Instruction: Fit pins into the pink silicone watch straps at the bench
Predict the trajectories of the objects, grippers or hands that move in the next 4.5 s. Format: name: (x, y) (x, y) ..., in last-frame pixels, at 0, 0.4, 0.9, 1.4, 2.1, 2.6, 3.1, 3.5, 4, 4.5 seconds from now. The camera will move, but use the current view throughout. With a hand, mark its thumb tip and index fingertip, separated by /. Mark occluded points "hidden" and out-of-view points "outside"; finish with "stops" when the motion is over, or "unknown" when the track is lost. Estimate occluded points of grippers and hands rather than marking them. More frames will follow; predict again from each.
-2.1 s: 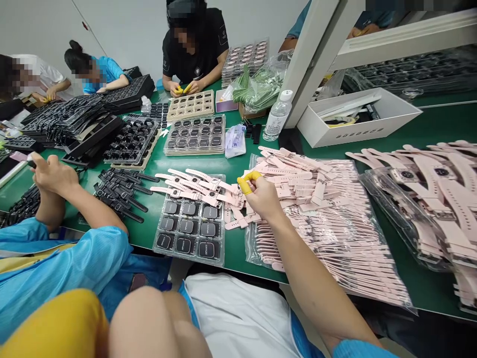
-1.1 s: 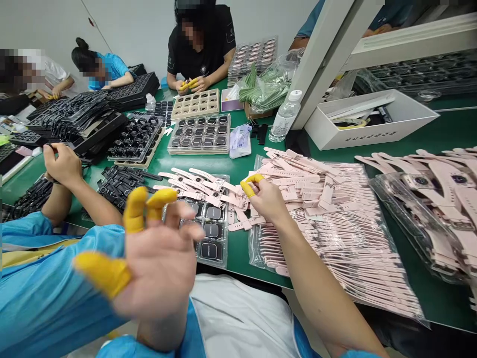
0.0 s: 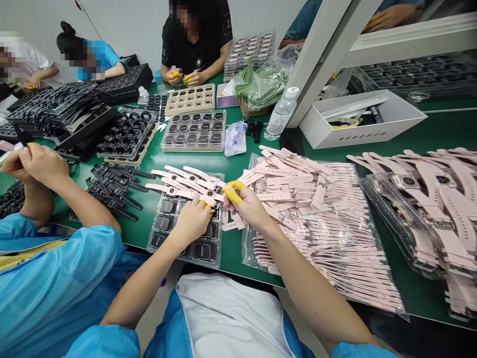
square smartwatch body: (207, 207) (221, 187) (220, 188) (221, 189) (215, 187) (190, 174) (220, 187) (222, 187) (226, 186) (227, 192)
pink perforated strap: (233, 204) (228, 193) (225, 192) (229, 199) (229, 202) (209, 194) hidden hidden hidden hidden
pink buckle strap: hidden hidden hidden hidden (237, 217) (234, 212) (228, 199) (229, 200) (234, 199) (236, 207)
left hand: (207, 213)/(207, 217) (221, 190)/(229, 177) (218, 190)/(230, 181) (220, 193)/(229, 187) (224, 191)/(223, 185) (198, 169)/(194, 168) (217, 192)/(233, 183) (220, 191)/(232, 182) (225, 192)/(235, 183) (229, 198)/(234, 189)

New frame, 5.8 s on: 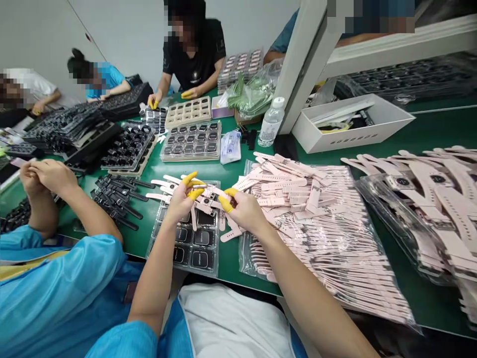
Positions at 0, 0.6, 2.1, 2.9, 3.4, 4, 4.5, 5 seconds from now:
square smartwatch body: (208, 194) (199, 219) (204, 218) stops
square smartwatch body: hidden hidden (180, 214) (219, 191) (208, 185) (223, 192) stops
pink perforated strap: (189, 189) (177, 212) (185, 208) hidden hidden hidden hidden hidden
pink buckle strap: (224, 202) (215, 221) (222, 223) hidden hidden hidden hidden hidden
pink perforated strap: hidden hidden hidden (226, 197) (230, 197) (234, 191) (222, 200) (225, 201)
left hand: (203, 188)/(199, 174) (184, 213)/(187, 216) (185, 219)/(180, 221) (222, 198)/(218, 193) (213, 190)/(210, 185) (225, 196)/(227, 192) (217, 197)/(226, 185) (215, 195)/(229, 183)
right hand: (220, 198)/(223, 201) (224, 220)/(219, 220) (265, 193)/(258, 192) (226, 191)/(242, 173) (231, 189)/(241, 183) (228, 189)/(233, 188) (221, 189)/(224, 197) (220, 191)/(224, 197)

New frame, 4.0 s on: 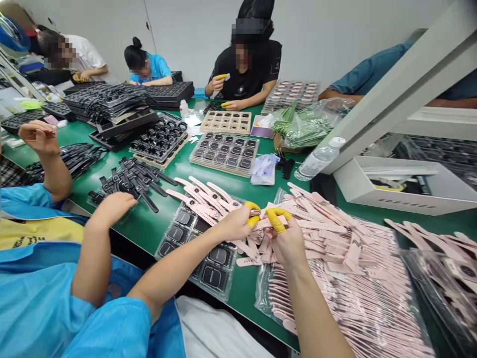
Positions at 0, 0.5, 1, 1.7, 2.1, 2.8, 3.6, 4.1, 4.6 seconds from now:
square smartwatch body: (255, 213) (254, 209) (256, 210) (253, 213) (252, 213) (251, 213) (225, 185) stops
pink perforated strap: (273, 217) (260, 222) (262, 224) (261, 228) (260, 227) (259, 228) (242, 206) stops
left hand: (257, 218)/(259, 214) (249, 216)/(262, 207) (247, 213)/(268, 206) (251, 216)/(263, 211) (250, 215)/(259, 213) (248, 217)/(257, 215) (241, 187)/(228, 186) stops
right hand: (268, 213)/(269, 212) (266, 212)/(260, 220) (261, 213)/(260, 220) (261, 211)/(264, 224) (259, 211)/(262, 225) (258, 212)/(259, 224) (253, 214)/(255, 230) stops

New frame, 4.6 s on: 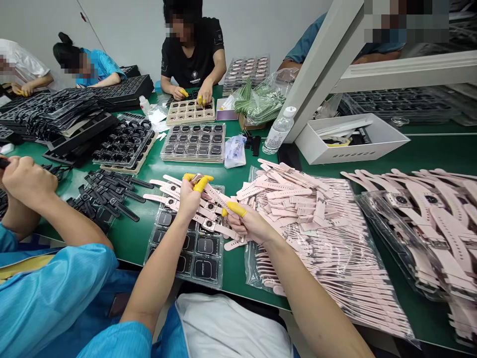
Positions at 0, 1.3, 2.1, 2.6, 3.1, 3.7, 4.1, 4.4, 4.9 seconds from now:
square smartwatch body: (198, 180) (229, 198) (232, 196) (230, 199) (223, 190) (190, 216) (185, 224) stops
pink perforated strap: (216, 197) hidden hidden hidden hidden (169, 209) (164, 216) (165, 216) (162, 213)
pink buckle strap: (238, 229) (236, 210) (240, 209) (238, 212) (234, 199) (210, 218) (202, 229) (203, 230) (205, 232)
left hand: (209, 178)/(199, 178) (219, 207)/(239, 195) (228, 202)/(239, 191) (229, 203)/(240, 195) (216, 196)/(225, 177) (176, 210)/(181, 210) (173, 217)/(176, 219) (170, 214)/(173, 217) (174, 227)/(172, 218)
right hand: (225, 203)/(232, 216) (228, 204)/(235, 209) (235, 198)/(239, 204) (231, 201)/(236, 206) (230, 200)/(229, 202) (221, 228)/(220, 232) (208, 233)/(204, 229) (205, 236)/(208, 233) (215, 227)/(215, 225)

